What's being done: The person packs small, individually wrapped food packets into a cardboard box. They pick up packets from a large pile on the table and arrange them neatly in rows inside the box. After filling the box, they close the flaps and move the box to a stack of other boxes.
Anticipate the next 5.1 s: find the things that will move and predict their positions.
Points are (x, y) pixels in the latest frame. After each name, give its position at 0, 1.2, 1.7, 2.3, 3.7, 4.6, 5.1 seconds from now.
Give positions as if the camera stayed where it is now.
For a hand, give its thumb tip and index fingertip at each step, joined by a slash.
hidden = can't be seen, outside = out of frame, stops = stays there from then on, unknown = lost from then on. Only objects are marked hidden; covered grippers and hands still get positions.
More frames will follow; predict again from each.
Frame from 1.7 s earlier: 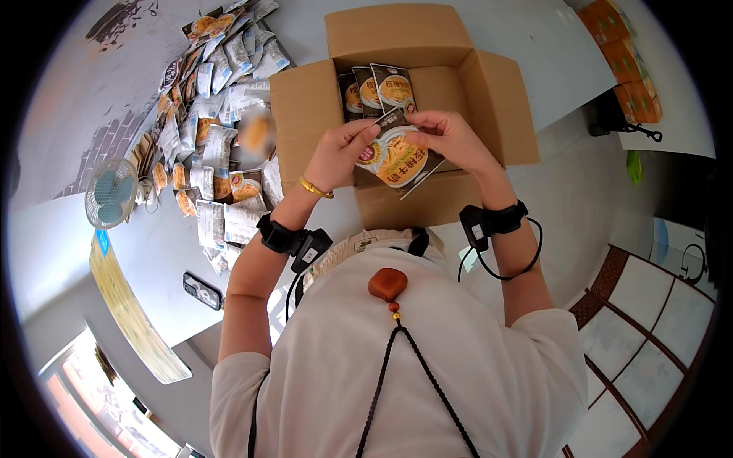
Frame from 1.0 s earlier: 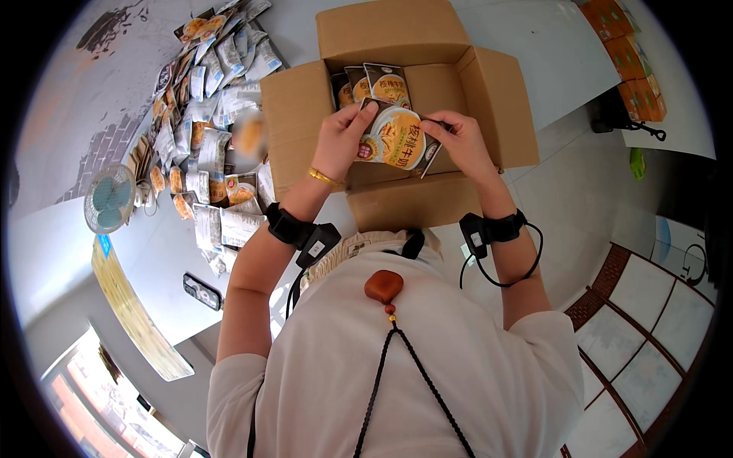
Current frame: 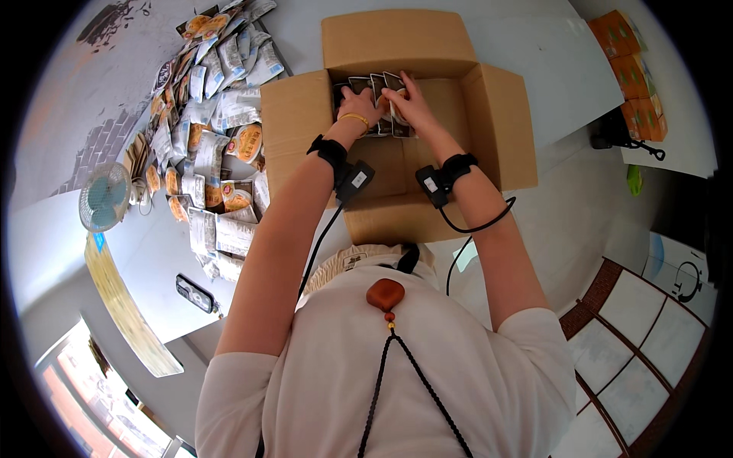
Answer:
brown and white walnut milk packet: hidden (222, 234) (239, 231) (205, 236) (407, 106) (413, 96) (410, 100)
brown and white walnut milk packet: hidden hidden (202, 305) (202, 305) hidden hidden (240, 265)
left hand: (383, 102)/(369, 102) (292, 144)/(292, 133) (270, 243)/(225, 223) (202, 236)/(204, 233) (404, 141)/(401, 92) (268, 170)/(265, 153) (264, 269)/(226, 257)
right hand: (385, 90)/(404, 72) (400, 108)/(411, 92) (362, 181)/(355, 164) unknown

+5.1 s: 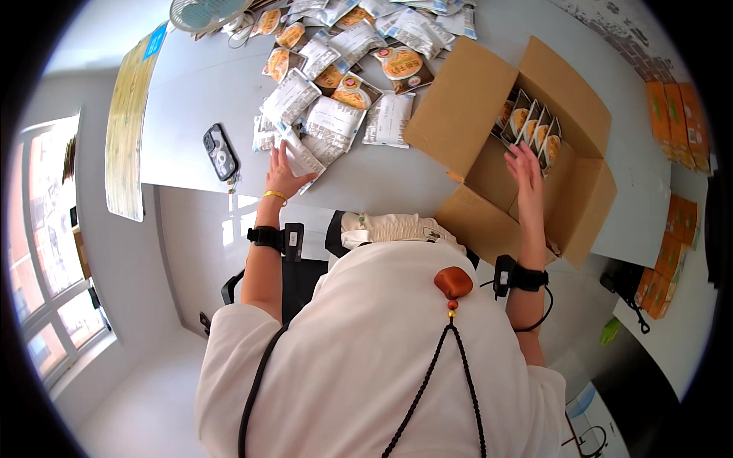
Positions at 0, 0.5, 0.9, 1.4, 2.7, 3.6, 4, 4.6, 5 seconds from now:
brown and white walnut milk packet: (299, 156) (286, 154) (280, 137) (476, 162) (546, 144) (559, 151) stops
brown and white walnut milk packet: (333, 121) (333, 121) (333, 121) (333, 121) (333, 121) (333, 121) (325, 123) (334, 106) (474, 126)
left hand: (314, 176)/(285, 139) (301, 174)/(287, 148) (249, 137)/(264, 133) (478, 126)/(478, 127) (503, 115)/(516, 109) (329, 165)/(311, 133) (331, 155)/(322, 124) (302, 80)/(314, 86) (457, 95)/(462, 92)
right hand: (522, 159)/(522, 144) (468, 152)/(461, 137) (444, 156)/(435, 138) (488, 166)/(477, 157) (549, 143)/(551, 144) (371, 141)/(370, 134) (347, 122)/(346, 128) (407, 111)/(397, 110) (491, 136)/(478, 124)

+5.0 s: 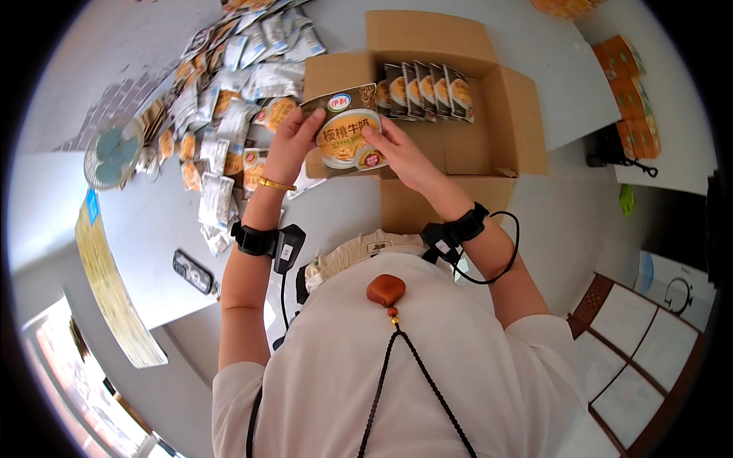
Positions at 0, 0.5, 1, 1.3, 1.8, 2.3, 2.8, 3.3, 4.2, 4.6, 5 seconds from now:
brown and white walnut milk packet: (347, 132) (461, 86) (466, 98) (472, 93) (462, 88) (469, 92) stops
brown and white walnut milk packet: (305, 181) (305, 181) (305, 181) (305, 181) (253, 226) (224, 235) (335, 146) (480, 89) (474, 87) (475, 92) (481, 94)
left hand: (321, 116)/(327, 109) (461, 99)/(452, 78) (329, 104)/(338, 98) (233, 217)/(230, 207) (276, 242)/(253, 223) (219, 231)/(227, 235) (321, 170)/(317, 157) (477, 113)/(476, 104) (455, 111)/(462, 107) (426, 116)/(441, 108) (268, 183)/(253, 163)
right hand: (371, 127)/(359, 124) (472, 87)/(474, 81) (457, 95)/(468, 85) (464, 112)/(473, 94) (446, 105)/(450, 86) (336, 171)/(326, 161) (358, 138)/(346, 133) (483, 92)/(490, 86) (467, 89)/(482, 83) (469, 95)/(479, 79) (404, 185)/(404, 152)

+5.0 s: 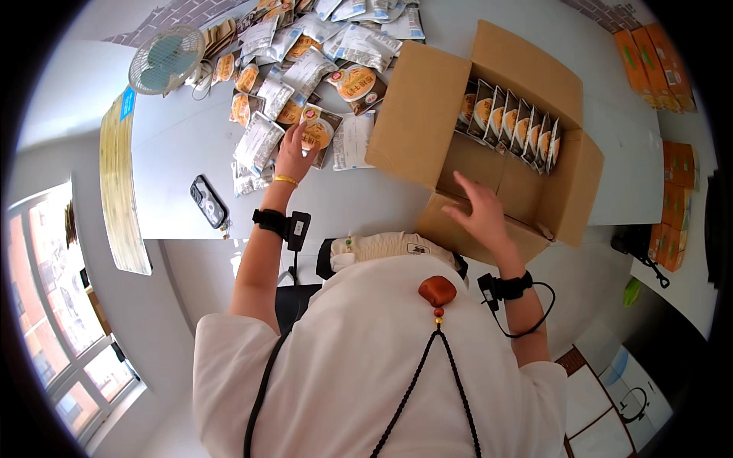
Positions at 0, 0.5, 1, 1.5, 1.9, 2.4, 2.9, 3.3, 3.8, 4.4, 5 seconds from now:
brown and white walnut milk packet: (317, 133) (316, 131) (309, 145) (431, 182) (502, 174) (465, 173) (461, 174) stops
brown and white walnut milk packet: (354, 140) (354, 140) (354, 140) (354, 140) (354, 140) (354, 140) (354, 140) (358, 145) (331, 145) (488, 165) (472, 174)
left hand: (318, 145)/(309, 120) (327, 144)/(294, 128) (309, 152)/(295, 142) (416, 162)/(440, 144) (435, 178)/(462, 167) (425, 199)/(448, 191) (345, 131)/(336, 115) (353, 139)/(335, 123) (322, 161)/(321, 162) (436, 175)/(445, 146) (443, 188)/(459, 180)
right hand: (452, 204)/(464, 173) (435, 209)/(445, 189) (452, 186)/(459, 165) (423, 186)/(436, 145) (500, 168)/(497, 160) (466, 162)/(462, 171) (463, 164)/(473, 170) (449, 190)/(454, 180) (450, 182)/(425, 188) (518, 153)/(499, 144) (486, 152)/(478, 157)

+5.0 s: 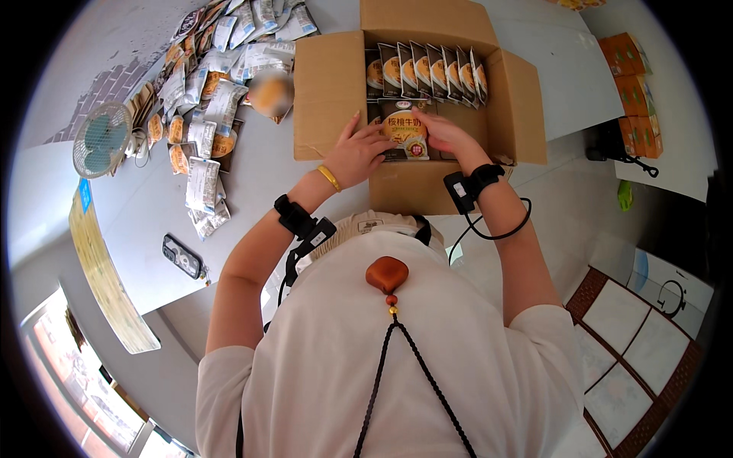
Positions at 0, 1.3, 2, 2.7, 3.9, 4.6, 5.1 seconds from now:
brown and white walnut milk packet: (270, 96) (279, 93) (243, 140) (390, 135) (424, 128) (420, 128) (411, 124)
left hand: (381, 157)/(394, 144) (277, 98)/(274, 107) (237, 144)/(233, 142) (394, 124)/(408, 113) (400, 134)/(403, 116) (367, 130)/(376, 119) (224, 175)/(206, 165)
right hand: (414, 108)/(411, 117) (424, 147)/(432, 126) (430, 138)/(433, 120) (400, 146)/(409, 130) (417, 141)/(425, 108) (414, 138)/(421, 107) (441, 139)/(446, 121)

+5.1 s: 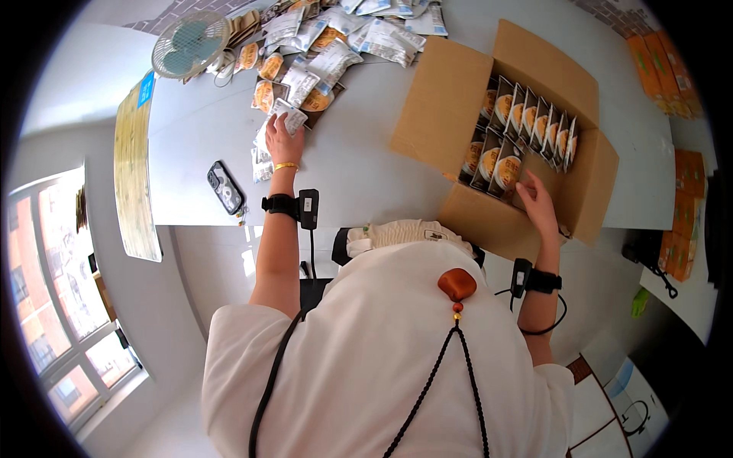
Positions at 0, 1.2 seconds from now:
brown and white walnut milk packet: (282, 123) (408, 116)
left hand: (304, 129)/(290, 112) (376, 83)/(393, 91)
right hand: (519, 186)/(527, 171) (495, 155)/(490, 135)

